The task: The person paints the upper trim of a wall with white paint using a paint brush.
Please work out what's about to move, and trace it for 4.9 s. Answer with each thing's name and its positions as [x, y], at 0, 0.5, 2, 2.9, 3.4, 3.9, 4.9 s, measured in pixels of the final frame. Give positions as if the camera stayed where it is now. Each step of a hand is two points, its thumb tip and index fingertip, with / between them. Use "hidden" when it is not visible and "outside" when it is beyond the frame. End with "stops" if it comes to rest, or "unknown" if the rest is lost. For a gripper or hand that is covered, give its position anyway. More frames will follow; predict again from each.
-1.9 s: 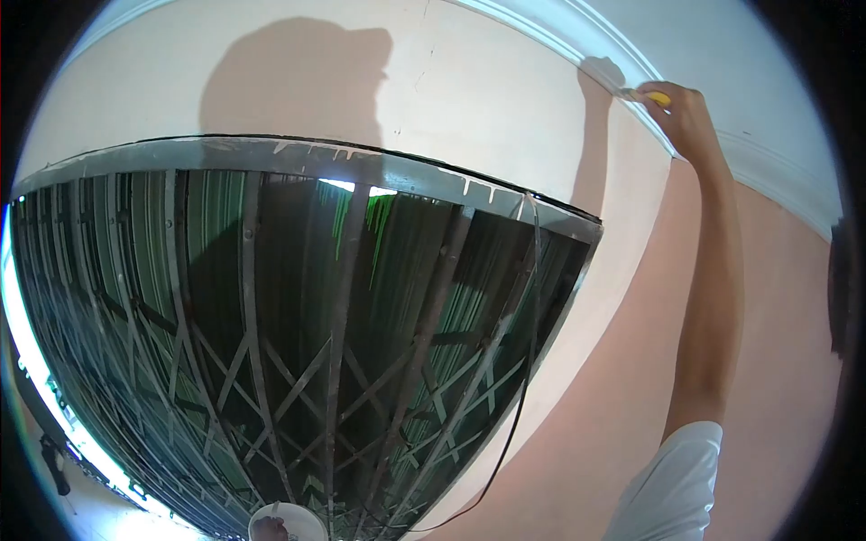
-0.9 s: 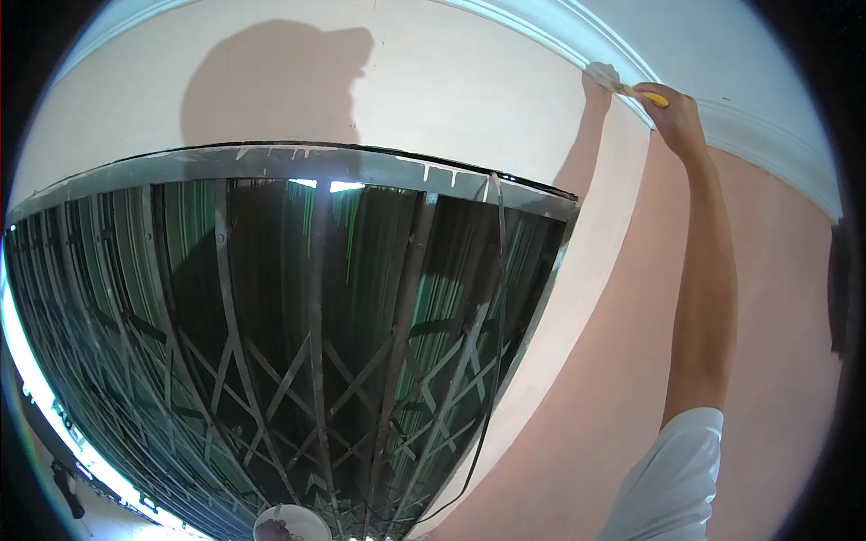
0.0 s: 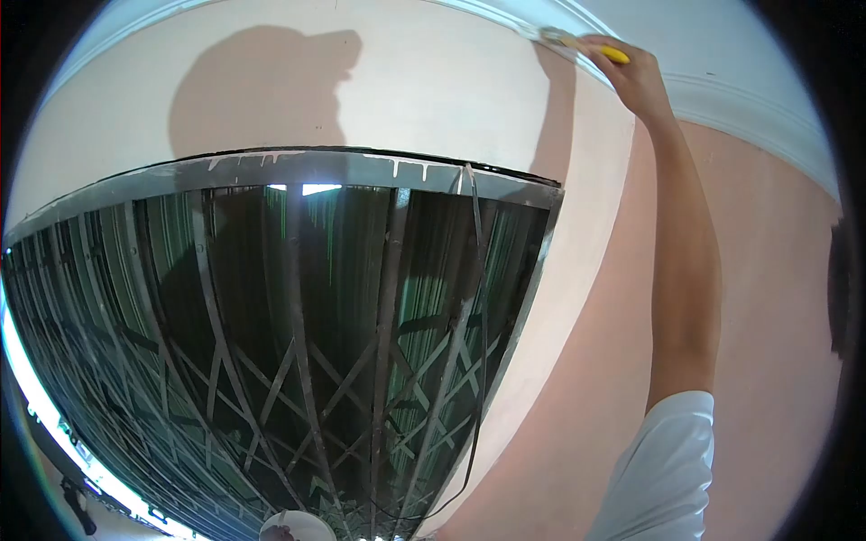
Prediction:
yellow-handled paint brush: [586, 46] [633, 90] hidden outside outside outside hidden
white paint bucket: [298, 529] [300, 525] [296, 522] [281, 534] outside stops
left hand: [281, 528]/[286, 521] [285, 525]/[287, 518] [286, 528]/[292, 526] [269, 531]/[275, 535] outside outside outside
right hand: [590, 48]/[587, 38] [632, 86]/[632, 82] outside outside outside outside unknown

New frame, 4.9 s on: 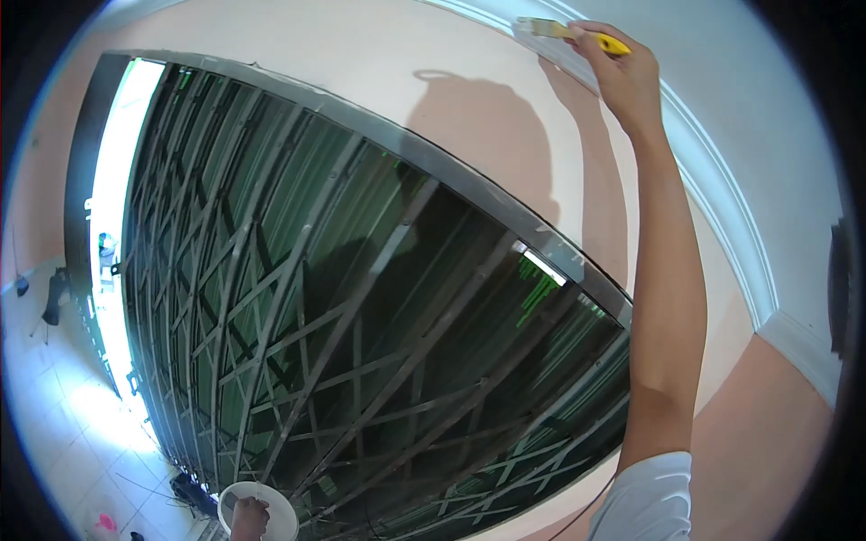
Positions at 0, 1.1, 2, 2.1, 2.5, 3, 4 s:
yellow-handled paint brush: [572, 34] [562, 49] [573, 57] [600, 77] [511, 41] [516, 55] [610, 115]
left hand: [264, 517]/[262, 517] [258, 504]/[262, 505] [258, 526]/[254, 525] [256, 508]/[256, 511] [257, 514]/[258, 513] [244, 504]/[251, 510] [252, 507]/[255, 509]
right hand: [578, 30]/[574, 25] [565, 46]/[565, 42] [578, 61]/[574, 52] [601, 76]/[596, 66] [516, 46]/[508, 31] [521, 63]/[518, 51] [616, 125]/[611, 111]

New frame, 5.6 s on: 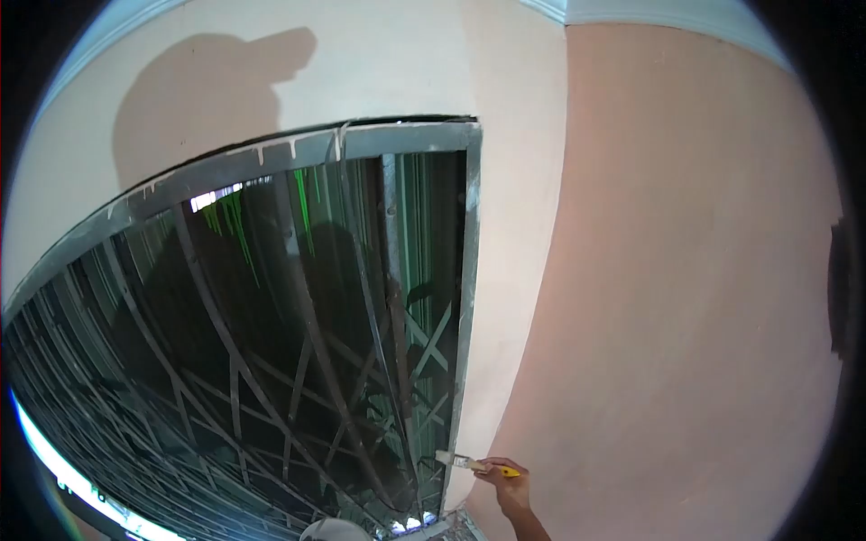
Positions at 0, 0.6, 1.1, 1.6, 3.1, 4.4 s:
yellow-handled paint brush: [479, 465] [428, 525] [330, 538] [290, 531] [337, 538] [343, 534]
white paint bucket: [336, 533] outside outside outside outside outside
left hand: [318, 538]/outside outside outside outside outside/[311, 531] outside/[308, 534]
right hand: [486, 470]/[479, 468] [424, 524]/[420, 523] outside/[326, 536] outside outside/[334, 537] [344, 537]/[340, 532]

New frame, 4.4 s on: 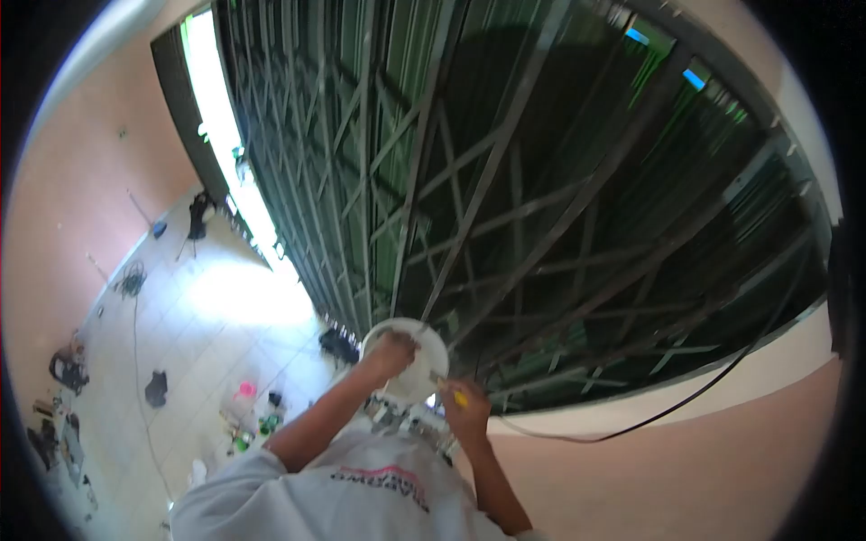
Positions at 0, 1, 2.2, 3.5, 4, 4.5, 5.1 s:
white paint bucket: [405, 361] [384, 357] [348, 343] [343, 336] [334, 339] [347, 339] [347, 337]
left hand: [409, 361]/[415, 354] [393, 335]/[402, 345] [354, 338]/[363, 346] [346, 336]/[354, 342] [339, 338]/[348, 344] [350, 339]/[355, 343] [347, 336]/[356, 343]

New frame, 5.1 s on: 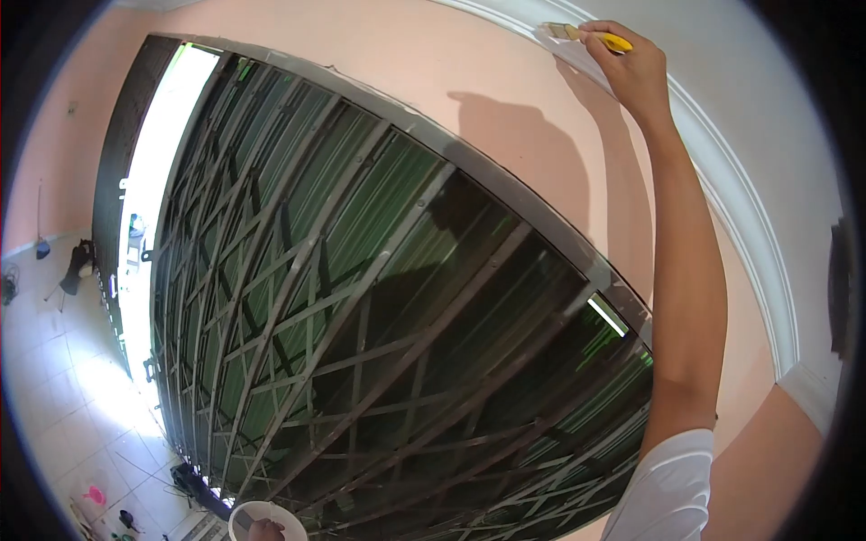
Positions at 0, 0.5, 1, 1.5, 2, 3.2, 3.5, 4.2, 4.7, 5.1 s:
yellow-handled paint brush: [586, 37] [535, 26] [555, 37] [584, 54] [629, 87] [687, 133] [720, 186] [729, 185] [754, 229] [752, 253]
white paint bucket: [268, 523] [248, 522] [262, 528] [263, 527] [261, 528] [266, 524] [268, 527] [286, 527] [280, 526] [300, 532]
left hand: [269, 524]/[279, 530] [252, 517]/[262, 523] [262, 522]/[270, 528] [267, 525]/[276, 530] [266, 524]/[272, 531] [262, 523]/[267, 527] [267, 533]/[268, 535] [283, 536]/[281, 532] [266, 539]/[270, 532] [292, 532]/[295, 533]
right hand: [587, 36]/[586, 27] [536, 23]/[536, 18] [556, 34]/[556, 31] [587, 53]/[587, 48] [633, 88]/[632, 80] [693, 139]/[690, 126] [722, 189]/[721, 179] [734, 189]/[732, 180] [755, 232]/[754, 221] [755, 255]/[757, 249]

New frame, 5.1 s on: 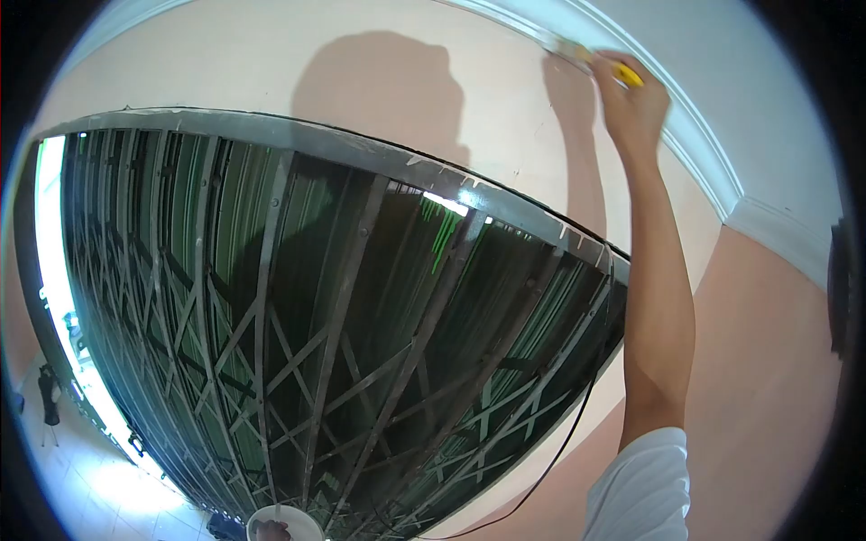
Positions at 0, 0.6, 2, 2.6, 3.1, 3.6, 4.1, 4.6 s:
yellow-handled paint brush: [598, 62] [569, 65] [402, 1] [642, 124] [559, 36] [675, 151] [668, 150] [662, 146]
white paint bucket: [286, 526] [274, 523] [267, 527] [261, 526] [277, 526] [279, 525] [294, 532] [283, 527]
left hand: [279, 529]/[283, 528] [260, 519]/[268, 523] [253, 524]/[262, 533] [245, 526]/[258, 535] [256, 526]/[267, 529] [262, 525]/[271, 527] [275, 532]/[280, 533] [267, 529]/[272, 530]
right hand: [600, 62]/[606, 57] [557, 57]/[565, 50] [396, 5]/outside [638, 112]/[643, 108] [556, 39]/[562, 28] [669, 139]/[677, 134] [666, 152]/[671, 143] [657, 143]/[663, 135]

